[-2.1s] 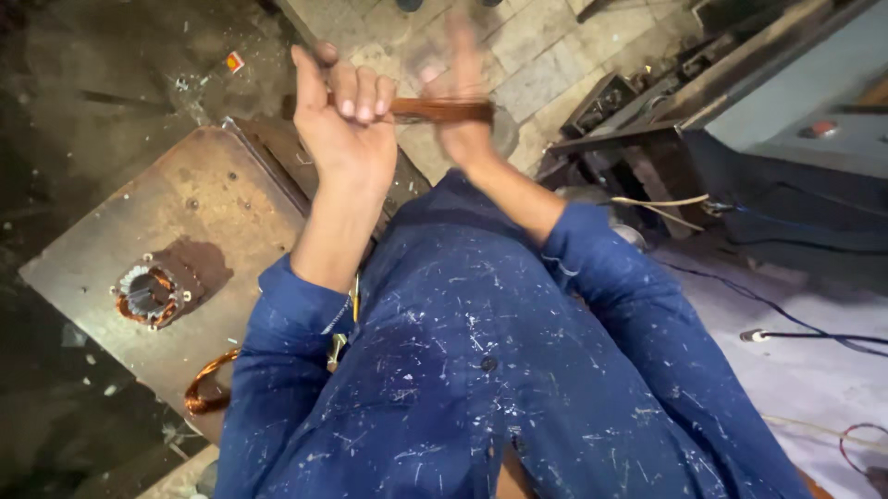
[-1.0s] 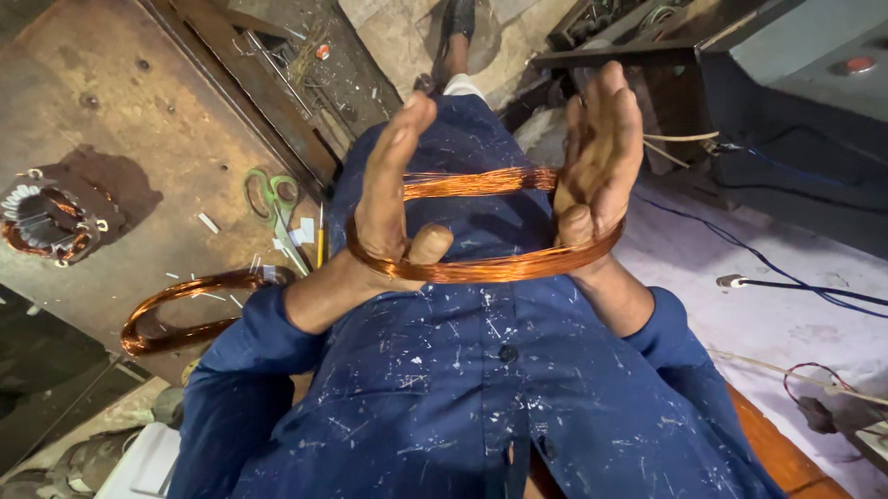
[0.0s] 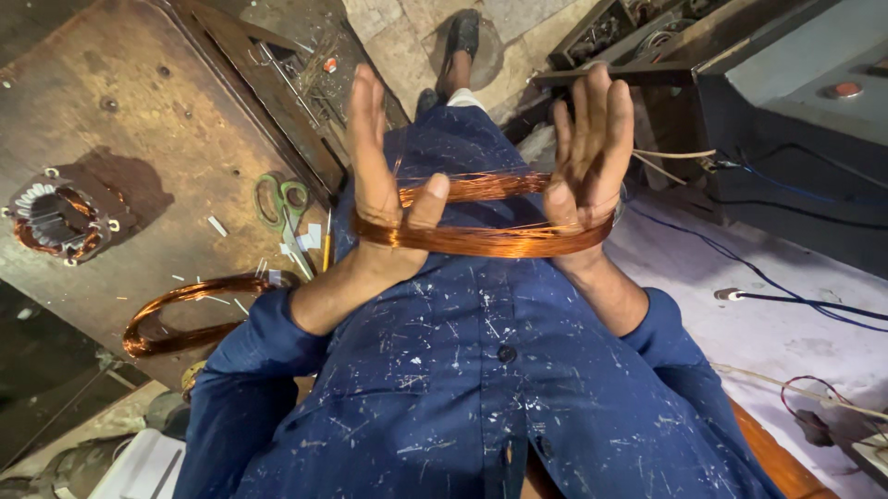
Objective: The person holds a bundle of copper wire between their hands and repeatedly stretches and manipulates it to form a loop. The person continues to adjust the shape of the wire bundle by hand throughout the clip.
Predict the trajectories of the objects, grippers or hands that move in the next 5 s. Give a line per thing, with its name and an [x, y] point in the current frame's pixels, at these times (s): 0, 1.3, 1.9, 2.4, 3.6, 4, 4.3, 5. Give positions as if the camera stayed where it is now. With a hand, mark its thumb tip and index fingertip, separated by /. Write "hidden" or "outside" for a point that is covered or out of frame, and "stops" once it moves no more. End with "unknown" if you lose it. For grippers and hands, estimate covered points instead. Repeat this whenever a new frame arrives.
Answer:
looped copper wire bundle: [483, 216] [483, 219] [489, 211] [478, 212] [460, 206] [404, 208] [366, 167] [328, 192]
left hand: [441, 177]/[358, 98] [423, 182]/[300, 126] [477, 202]/[395, 87] [463, 208]/[308, 106] [376, 222]/[364, 118] [325, 182]/[421, 207] [248, 92]/[314, 183] [123, 123]/[184, 212]
right hand: [553, 191]/[622, 99] [575, 188]/[606, 79] [566, 172]/[613, 67] [554, 172]/[610, 60] [503, 120]/[555, 34] [459, 197]/[453, 120] [593, 120]/[572, 110] outside

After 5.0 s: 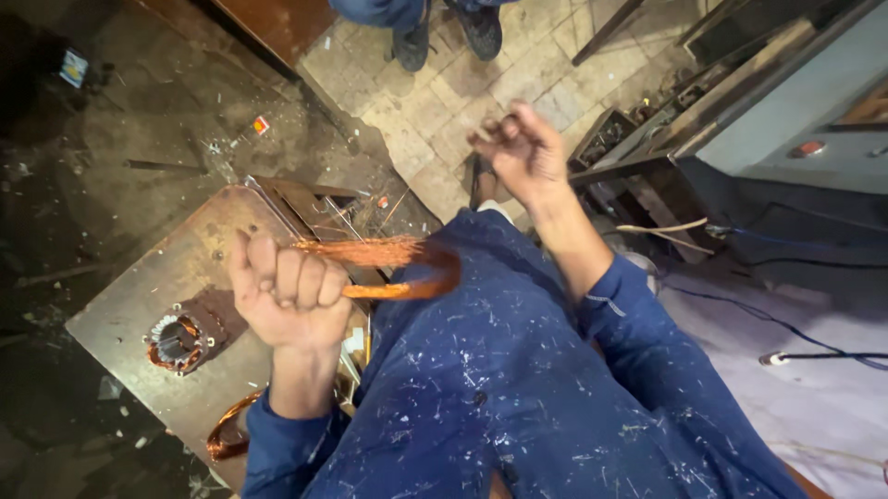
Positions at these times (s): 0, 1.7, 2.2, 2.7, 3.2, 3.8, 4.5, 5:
looped copper wire bundle: [355, 269] [342, 221] [379, 214] [416, 199] [387, 157] [408, 95] [487, 238] [464, 255]
left hand: [233, 237]/[262, 287] [241, 173]/[255, 209] [284, 151]/[296, 191] [322, 120]/[335, 163] [310, 105]/[346, 55] [328, 33]/outside [483, 212]/[411, 157] [433, 232]/[342, 213]
right hand: [526, 112]/[519, 115] [741, 86]/[732, 96] [471, 139]/[455, 134] [389, 127]/[371, 164] [452, 196]/[431, 166] [381, 114]/[378, 71] [554, 175]/[557, 141] [522, 196]/[536, 138]

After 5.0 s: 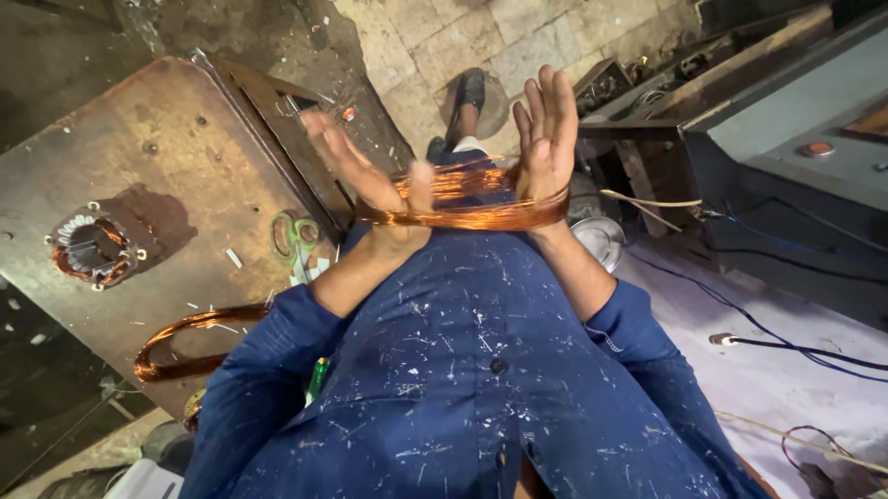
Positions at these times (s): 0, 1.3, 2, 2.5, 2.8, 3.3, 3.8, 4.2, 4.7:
looped copper wire bundle: [462, 198] [465, 173] [456, 181] [458, 187] [462, 205] [450, 206] [454, 197] [463, 213] [449, 221]
left hand: [431, 166]/[326, 122] [461, 135]/[331, 13] [423, 122]/[313, 58] [407, 94]/[406, 60] [390, 171]/[402, 65] [365, 160]/[361, 77] [393, 98]/[381, 75] [371, 156]/[355, 51] [394, 160]/[371, 100]
right hand: [541, 143]/[564, 75] [542, 131]/[572, 63] [515, 111]/[561, 45] [514, 126]/[568, 67] [519, 148]/[557, 78] [495, 130]/[527, 72] [508, 139]/[548, 81] [534, 154]/[564, 79] [503, 152]/[518, 82]

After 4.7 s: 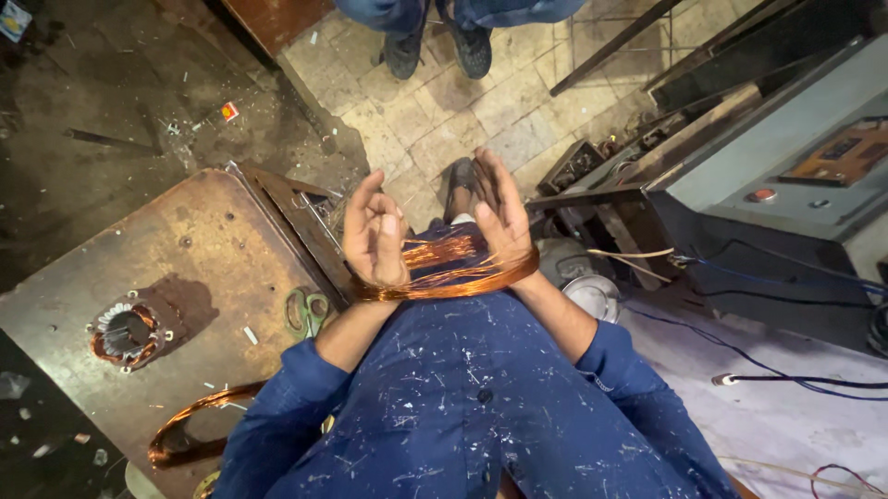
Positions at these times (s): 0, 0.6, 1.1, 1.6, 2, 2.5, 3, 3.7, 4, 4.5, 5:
left hand: [392, 220]/[373, 177] [393, 201]/[350, 155] [406, 211]/[360, 190] [415, 212]/[413, 210] [398, 229]/[405, 222] [447, 240]/[371, 183] [428, 221]/[409, 204] [431, 257]/[417, 193] [430, 220]/[371, 162] [427, 212]/[382, 176] [444, 238]/[422, 186]
right hand: [480, 209]/[489, 157] [490, 195]/[499, 158] [454, 219]/[459, 201] [492, 214]/[503, 179] [488, 222]/[482, 183] [494, 211]/[501, 173] [488, 199]/[502, 160] [502, 217]/[515, 156] [489, 209]/[494, 160] [478, 197]/[486, 169] [504, 216]/[496, 162]

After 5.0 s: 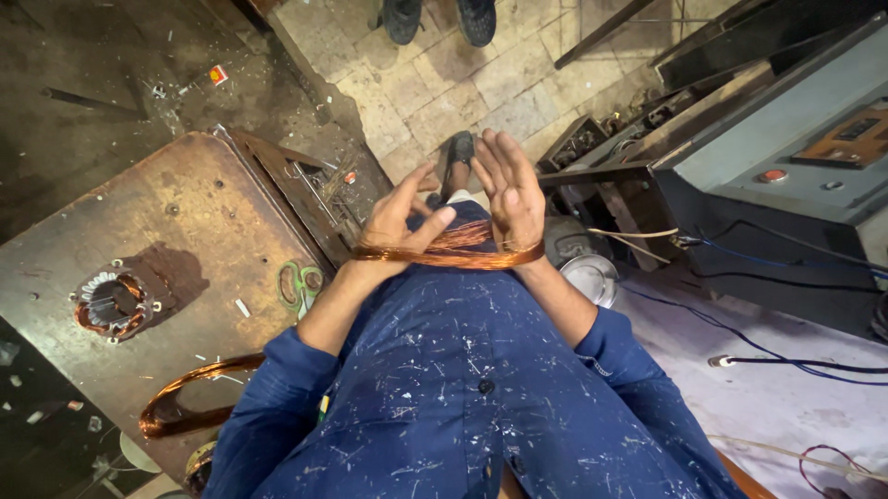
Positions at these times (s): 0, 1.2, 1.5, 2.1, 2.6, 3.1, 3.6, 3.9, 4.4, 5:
looped copper wire bundle: [447, 249] [444, 242] [446, 243] [423, 195] [424, 213] [468, 290] [473, 278] [472, 279] [471, 268] [468, 268]
left hand: [447, 215]/[425, 159] [420, 187]/[421, 184] [419, 186]/[426, 174] [413, 178]/[413, 172] [383, 145]/[273, 97] [438, 242]/[361, 195] [446, 222]/[374, 167] [452, 221]/[383, 163] [441, 207]/[398, 157] [440, 217]/[410, 154]
right hand: [512, 194]/[504, 136] [482, 174]/[484, 152] [486, 170]/[474, 136] [416, 146]/[404, 148] [442, 159]/[505, 89] [517, 241]/[574, 179] [502, 231]/[549, 177] [499, 230]/[549, 177] [503, 222]/[540, 172] [524, 213]/[538, 164]

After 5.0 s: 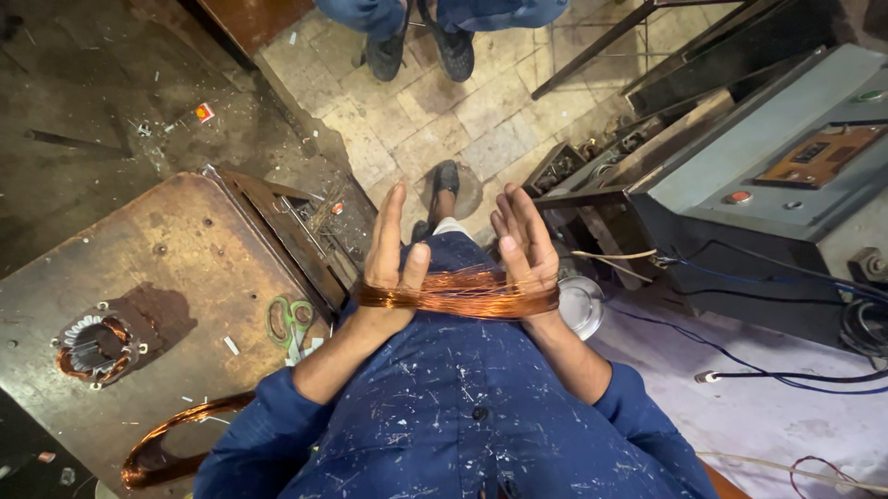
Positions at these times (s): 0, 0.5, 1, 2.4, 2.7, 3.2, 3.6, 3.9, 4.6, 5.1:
looped copper wire bundle: [455, 294] [453, 294] [452, 291] [457, 292] [462, 305] [473, 309] [462, 278] [449, 281] [441, 295] [437, 290]
left hand: [425, 247]/[394, 186] [415, 241]/[382, 188] [421, 239]/[379, 187] [438, 245]/[382, 189] [430, 275]/[443, 221] [452, 251]/[431, 212] [429, 223]/[432, 194] [418, 216]/[429, 186] [396, 260]/[382, 184] [398, 267]/[364, 183]
right hand: [506, 238]/[519, 191] [498, 236]/[511, 193] [493, 234]/[508, 194] [498, 235]/[513, 197] [505, 245]/[524, 198] [533, 257]/[551, 201] [513, 218]/[530, 179] [519, 223]/[517, 178] [510, 244]/[514, 186] [487, 238]/[512, 178]

